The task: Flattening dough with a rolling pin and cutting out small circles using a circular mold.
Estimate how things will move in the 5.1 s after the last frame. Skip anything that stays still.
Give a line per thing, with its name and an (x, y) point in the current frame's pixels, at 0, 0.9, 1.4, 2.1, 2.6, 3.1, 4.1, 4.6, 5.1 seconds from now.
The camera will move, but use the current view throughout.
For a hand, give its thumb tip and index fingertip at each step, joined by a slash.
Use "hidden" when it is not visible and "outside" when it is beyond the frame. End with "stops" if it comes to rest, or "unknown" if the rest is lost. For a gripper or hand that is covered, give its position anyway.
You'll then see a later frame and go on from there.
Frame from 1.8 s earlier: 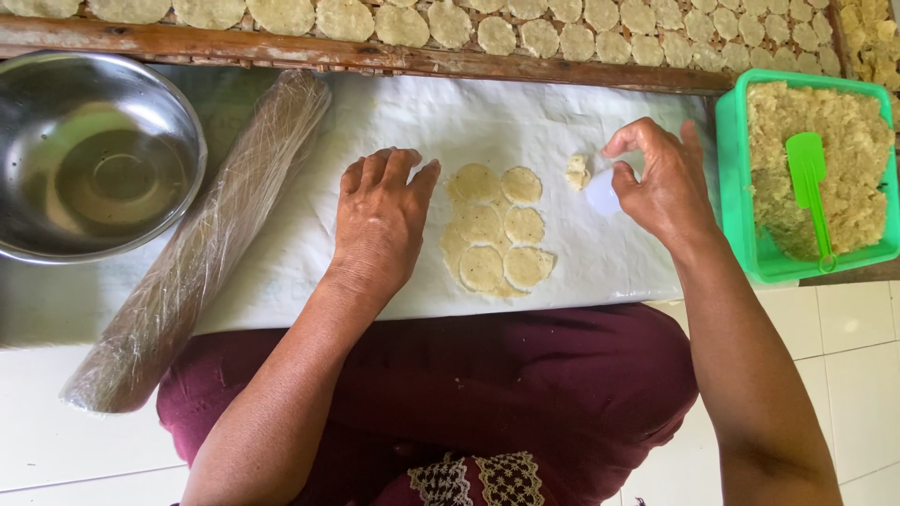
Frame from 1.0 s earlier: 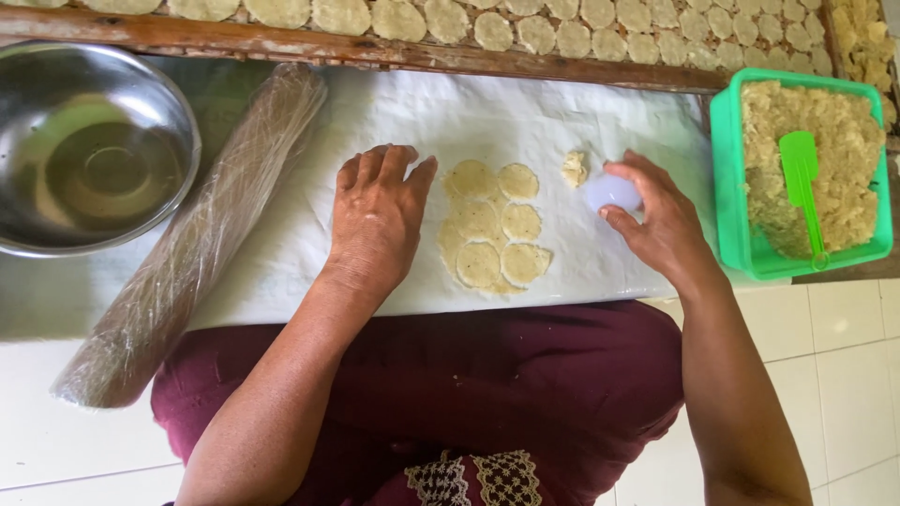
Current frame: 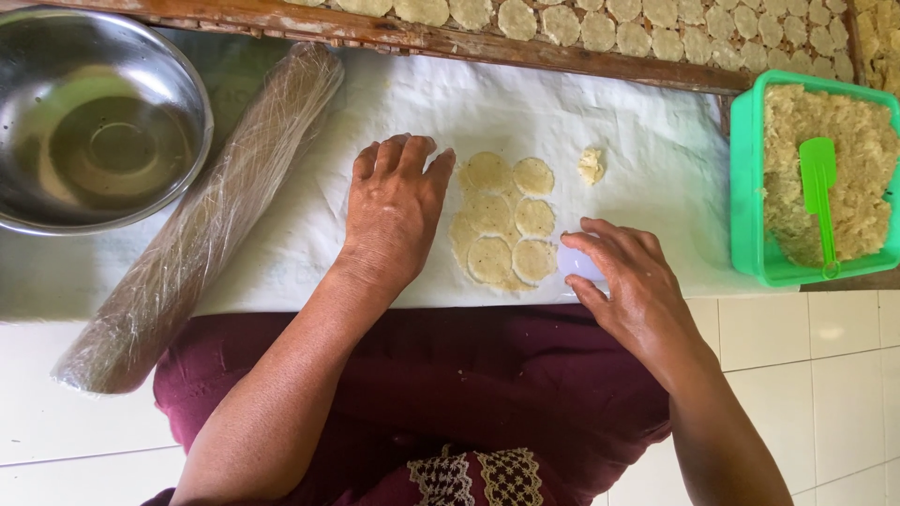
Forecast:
small translucent plastic circular mold: (582, 260) (590, 250) (584, 256) (585, 268) (574, 253) (583, 254) (648, 194) stops
left hand: (417, 201)/(443, 150) (414, 203)/(444, 154) (417, 204)/(444, 152) (418, 201)/(444, 152) (415, 205)/(442, 152) (414, 203)/(443, 152) (402, 197)/(425, 146) (400, 205)/(421, 149) (399, 204)/(423, 148)
right hand: (570, 283)/(568, 240) (580, 268)/(579, 224) (575, 274)/(570, 232) (574, 281)/(579, 242) (563, 272)/(567, 228) (568, 274)/(568, 227) (562, 207)/(508, 169) (557, 228)/(507, 203) (555, 227)/(506, 199)

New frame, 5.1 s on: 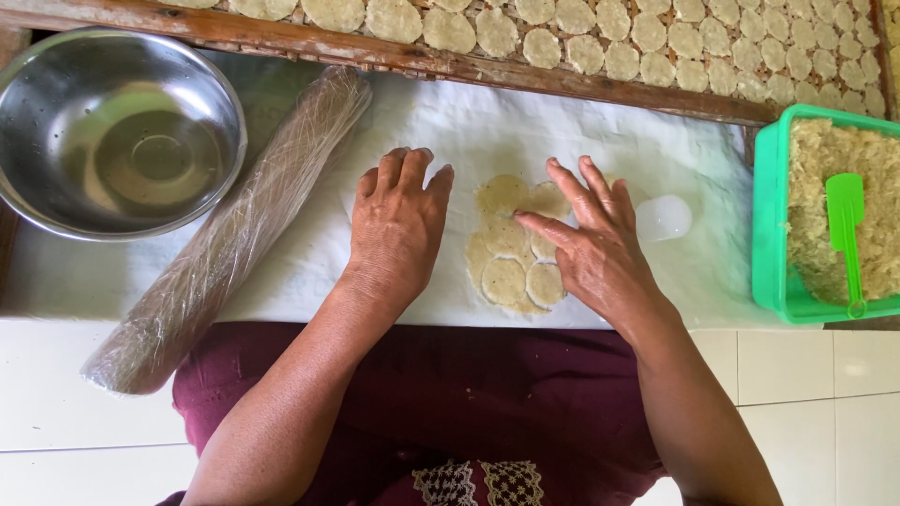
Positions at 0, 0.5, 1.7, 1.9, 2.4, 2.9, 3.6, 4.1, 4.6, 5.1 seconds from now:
left hand: (415, 220)/(441, 168) (415, 221)/(443, 166) (418, 221)/(447, 171) (417, 225)/(447, 171) (420, 223)/(446, 172) (418, 227)/(447, 176) (419, 225)/(446, 173) (418, 226)/(445, 175) (415, 227)/(443, 176) (437, 223)/(460, 181)
right hand: (567, 249)/(520, 219) (568, 237)/(540, 215) (553, 263)/(542, 256) (564, 291)/(551, 283) (604, 255)/(605, 247) (628, 207)/(642, 185) (659, 201)/(630, 189) (635, 209)/(612, 195) (628, 195)/(620, 197) (642, 200)/(620, 182)

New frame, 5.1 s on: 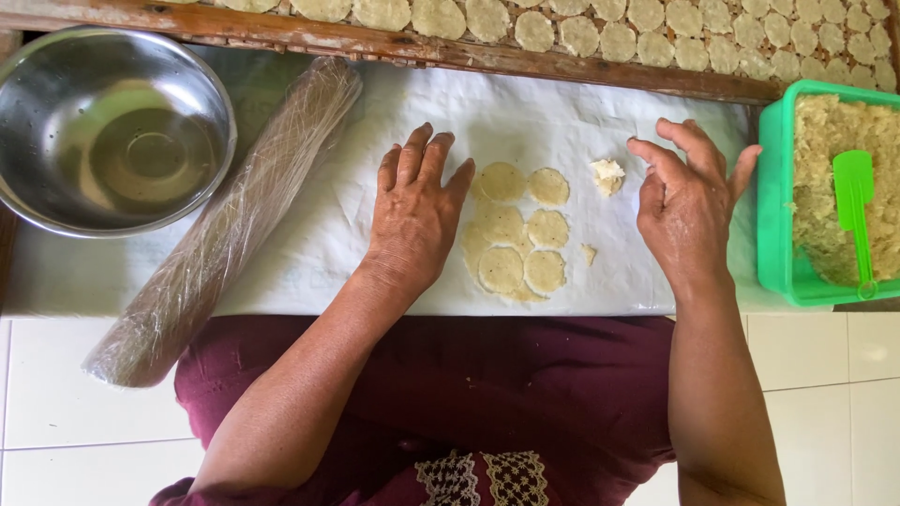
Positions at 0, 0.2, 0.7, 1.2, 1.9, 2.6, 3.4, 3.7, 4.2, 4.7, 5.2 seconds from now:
wad of dough trimmings: hidden hidden hidden hidden (463, 243) (470, 250) (473, 270) (473, 261) (470, 264) (477, 278) (578, 319)
left hand: (442, 207)/(463, 164) (444, 207)/(472, 156) (446, 199)/(463, 176) (468, 198)/(460, 194) (447, 241)/(455, 222) (458, 253)/(472, 218) (454, 287)/(457, 278) (458, 271)/(438, 260) (455, 267)/(445, 259) (430, 229)/(424, 183) (441, 232)/(443, 192)
right hand: (655, 177)/(631, 159) (648, 180)/(628, 157) (645, 187)/(631, 163) (637, 190)/(625, 167) (635, 191)/(624, 167) (627, 196)/(617, 173) (631, 201)/(619, 177) (606, 207)/(596, 184) (497, 270)/(479, 267) (486, 284)/(481, 250) (580, 332)/(572, 316)

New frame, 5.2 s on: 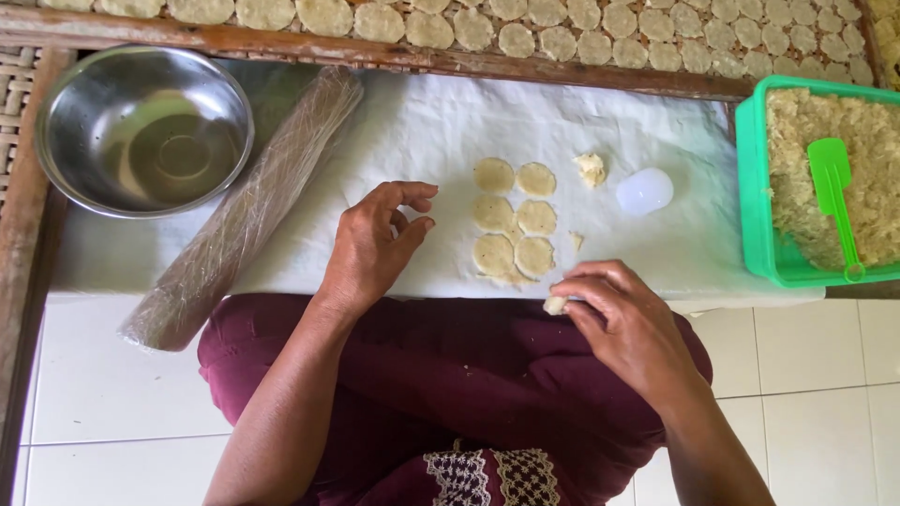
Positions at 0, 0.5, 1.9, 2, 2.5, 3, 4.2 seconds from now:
wad of dough trimmings: (557, 304) (517, 273) (617, 156) (612, 158) (605, 161) (570, 143) (570, 143)
left hand: (427, 227)/(428, 191) (428, 226)/(432, 192) (432, 228)/(437, 201) (432, 226)/(437, 198) (442, 165)/(450, 139) (411, 146)/(417, 122) (409, 152)/(416, 128)
right hand: (560, 316)/(552, 301) (535, 285)/(519, 261) (629, 170)/(630, 145) (629, 166)/(628, 142) (622, 168)/(630, 145) (615, 187)/(592, 170) (556, 248)/(510, 221)

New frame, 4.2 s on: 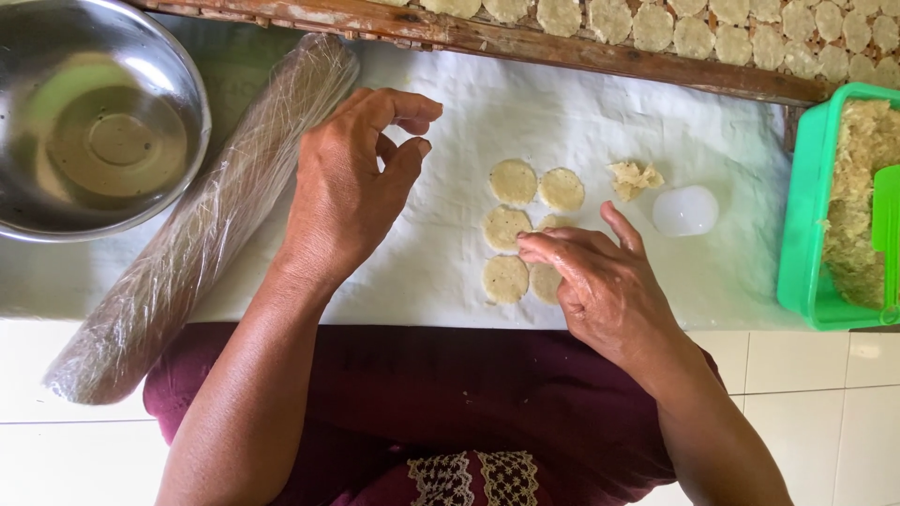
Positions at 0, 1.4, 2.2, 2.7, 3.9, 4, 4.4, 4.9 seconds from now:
tiny dough scrap: hidden hidden hidden hidden hidden hidden (593, 262) (654, 175)
left hand: (417, 145)/(429, 115) (424, 151)/(435, 119) (425, 157)/(437, 126) (425, 158)/(433, 128) (425, 163)/(438, 133) stops
right hand: (574, 271)/(528, 238) (601, 265)/(551, 217) (565, 243)/(547, 191) (544, 281)/(520, 233) (577, 229)/(529, 171) (606, 229)/(568, 169) (620, 283)/(609, 226) (685, 186)/(694, 122)

